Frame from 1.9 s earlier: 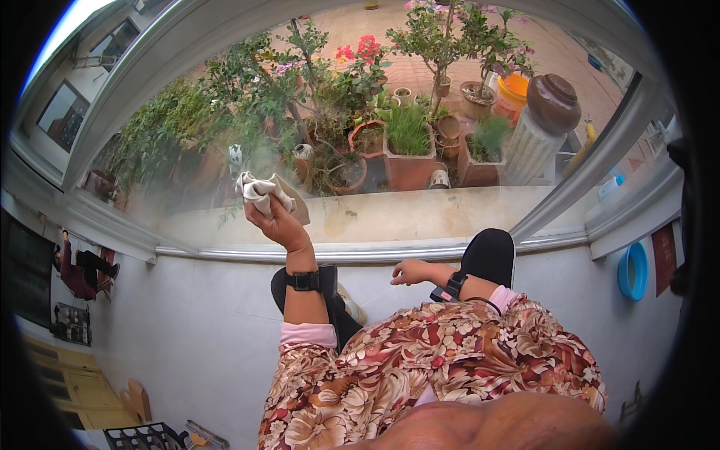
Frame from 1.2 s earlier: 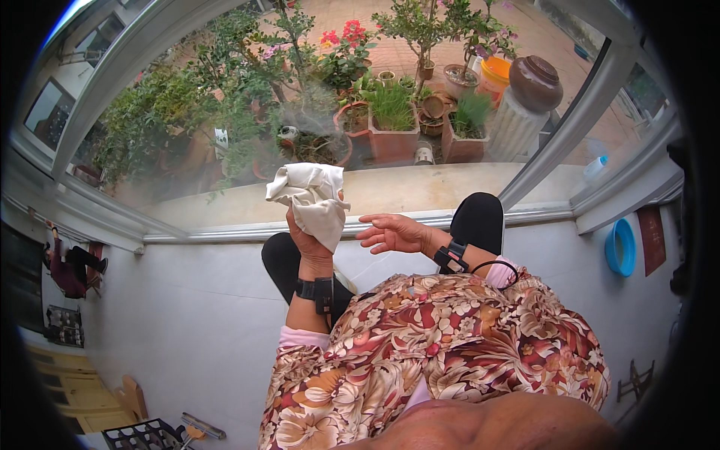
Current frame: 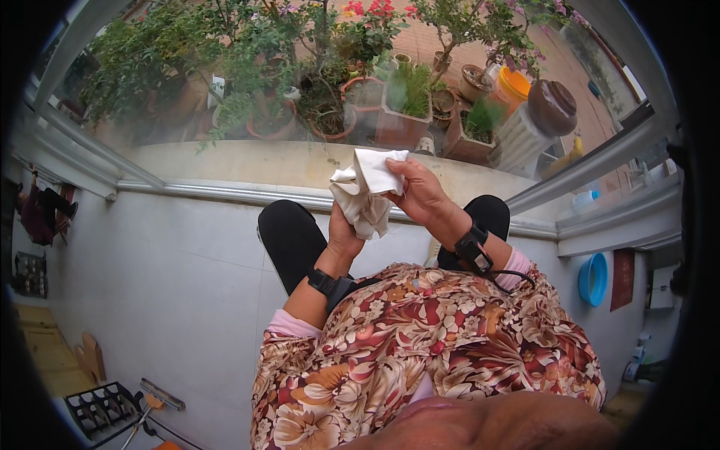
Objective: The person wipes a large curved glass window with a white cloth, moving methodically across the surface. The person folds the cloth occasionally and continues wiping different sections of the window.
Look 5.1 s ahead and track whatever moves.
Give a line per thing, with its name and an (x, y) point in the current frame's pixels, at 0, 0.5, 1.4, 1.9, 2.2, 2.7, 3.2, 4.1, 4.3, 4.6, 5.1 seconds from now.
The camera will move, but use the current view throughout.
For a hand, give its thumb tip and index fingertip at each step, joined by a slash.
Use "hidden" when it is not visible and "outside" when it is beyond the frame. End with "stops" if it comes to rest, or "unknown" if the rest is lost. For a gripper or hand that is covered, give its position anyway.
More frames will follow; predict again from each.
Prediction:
white cloth: (367, 188) (365, 179) (366, 183) (356, 196) (363, 190) (358, 198) (312, 184) (218, 65) (257, 72) (328, 87) (387, 94)
left hand: (338, 190)/(361, 179) (333, 196)/(354, 183) (351, 198)/(349, 189) (337, 196)/(345, 189) (337, 199)/(355, 187) (344, 199)/(346, 190) (306, 186)/(300, 174) (249, 71)/(216, 64) (295, 80)/(260, 69) (355, 106)/(341, 88) (404, 130)/(419, 111)
right hand: (390, 157)/(381, 155) (399, 142)/(388, 141) (412, 142)/(401, 140) (365, 196)/(355, 198) (369, 194)/(361, 198) (378, 214)/(374, 226) (394, 207)/(391, 212) (385, 217)/(383, 223) (382, 220)/(381, 226) (381, 223)/(381, 228) (379, 227)/(380, 231)

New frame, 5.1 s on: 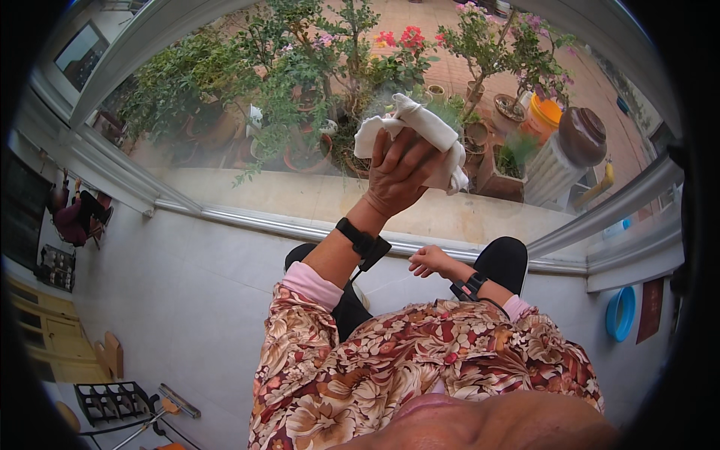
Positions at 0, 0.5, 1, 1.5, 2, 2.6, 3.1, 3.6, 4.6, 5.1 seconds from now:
white cloth: (414, 138) (375, 124) (284, 127) (418, 147) (278, 144) (261, 160) (267, 158) (269, 158) (303, 139) (325, 75)
left hand: (430, 171)/(441, 154) (396, 148)/(399, 130) (332, 135)/(281, 121) (428, 169)/(445, 160) (300, 143)/(270, 136) (272, 157)/(249, 156) (278, 155)/(256, 153) (282, 153)/(256, 152) (340, 147)/(294, 133) (357, 96)/(358, 68)
right hand: (410, 259)/(411, 263) (416, 258)/(417, 262) (508, 281)/(510, 272) (518, 282)/(516, 279) (522, 276)/(521, 273) unknown

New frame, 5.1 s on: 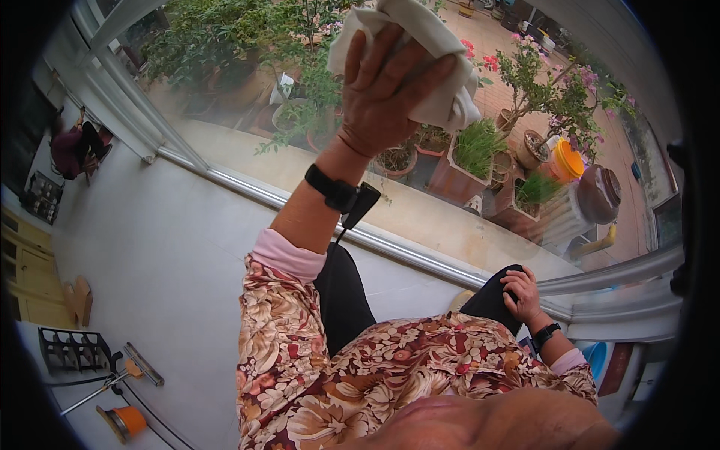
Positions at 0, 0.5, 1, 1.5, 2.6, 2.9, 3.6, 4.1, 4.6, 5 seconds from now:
white cloth: (407, 60) (142, 40) (399, 11) (572, 101) (181, 61) (209, 75) (423, 114) (314, 103) (258, 131) (355, 104)
left hand: (429, 91)/(445, 64) (169, 26)/(149, 30) (430, 45)/outside (557, 129)/(595, 129) (196, 54)/(176, 55) (223, 70)/(203, 73) (446, 141)/(456, 121) (352, 110)/(319, 89) (270, 126)/(249, 125) (397, 129)/(360, 95)
right hand: (507, 296)/(509, 294) (503, 297)/(503, 296) (505, 290)/(505, 291) (497, 286)/(496, 286) (519, 293)/(518, 293) stops

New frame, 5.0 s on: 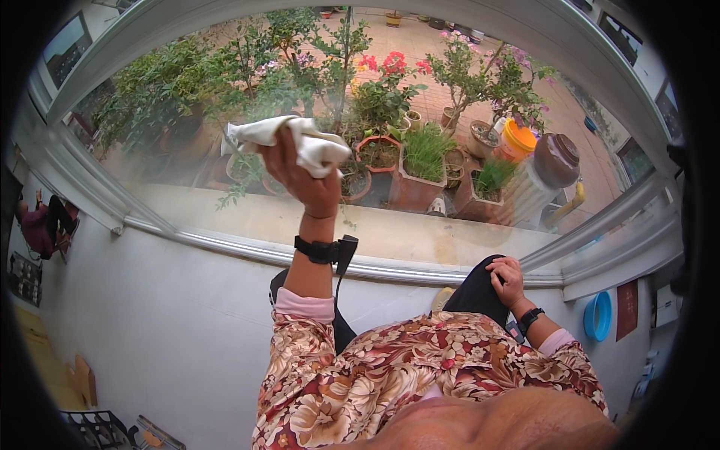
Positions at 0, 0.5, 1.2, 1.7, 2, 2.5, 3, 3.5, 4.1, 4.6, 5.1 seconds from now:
white cloth: (290, 141) (355, 150) (233, 215) (261, 168) (386, 164) (388, 176) (275, 206) (283, 187) (425, 80) (186, 78) (156, 150)
left hand: (333, 155)/(293, 131) (378, 170)/(375, 150) (240, 206)/(236, 213) (282, 168)/(252, 163) (408, 183)/(400, 159) (392, 194)/(403, 181) (288, 200)/(269, 202) (298, 183)/(280, 179) (426, 114)/(455, 91) (216, 88)/(179, 67) (172, 148)/(156, 149)

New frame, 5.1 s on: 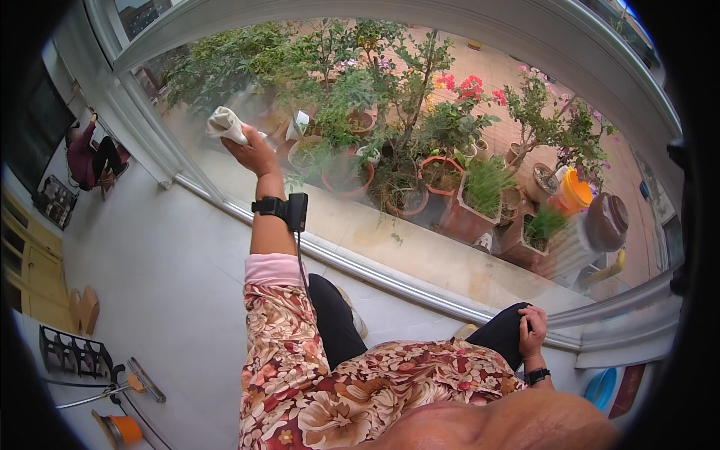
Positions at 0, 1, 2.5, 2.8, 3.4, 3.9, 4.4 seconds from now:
white cloth: (228, 125) (338, 81) (468, 273) (446, 295) (479, 288) (627, 289) (579, 247)
left hand: (246, 127)/(228, 123) (362, 100)/(335, 71) (460, 279)/(468, 261) (442, 297)/(444, 287) (462, 296)/(465, 284) (355, 236)/(354, 227) (347, 264)/(345, 264)
right hand: (525, 318)/(523, 320) (523, 316)/(521, 317) (503, 292)/(477, 282) (469, 295)/(461, 280) (479, 299)/(467, 282) (623, 292)/(631, 289) (569, 250)/(586, 242)

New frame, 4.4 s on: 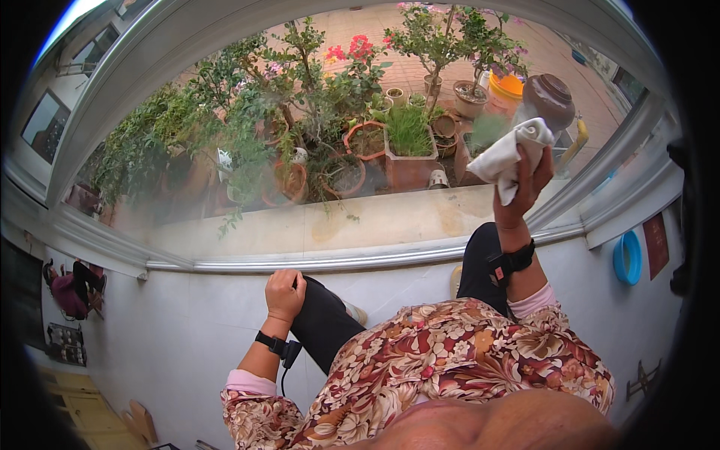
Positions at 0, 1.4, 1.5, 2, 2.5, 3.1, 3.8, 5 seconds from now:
white cloth: (512, 154) (504, 191) (496, 193) (529, 198) (502, 211) (459, 225) (343, 242) (499, 184)
left hand: (300, 275)/(298, 277) (289, 270)/(291, 271) (289, 272)/(291, 272) (284, 272)/(288, 272) (283, 276)/(287, 276) (296, 280)/(297, 280) (299, 282)/(300, 281) (284, 272)/(287, 273)
right hand: (503, 162)/(515, 146) (490, 198)/(517, 184) (484, 199)/(508, 184) (527, 190)/(538, 188) (511, 201)/(516, 197) (466, 213)/(464, 212) (354, 233)/(349, 232) (491, 190)/(506, 182)

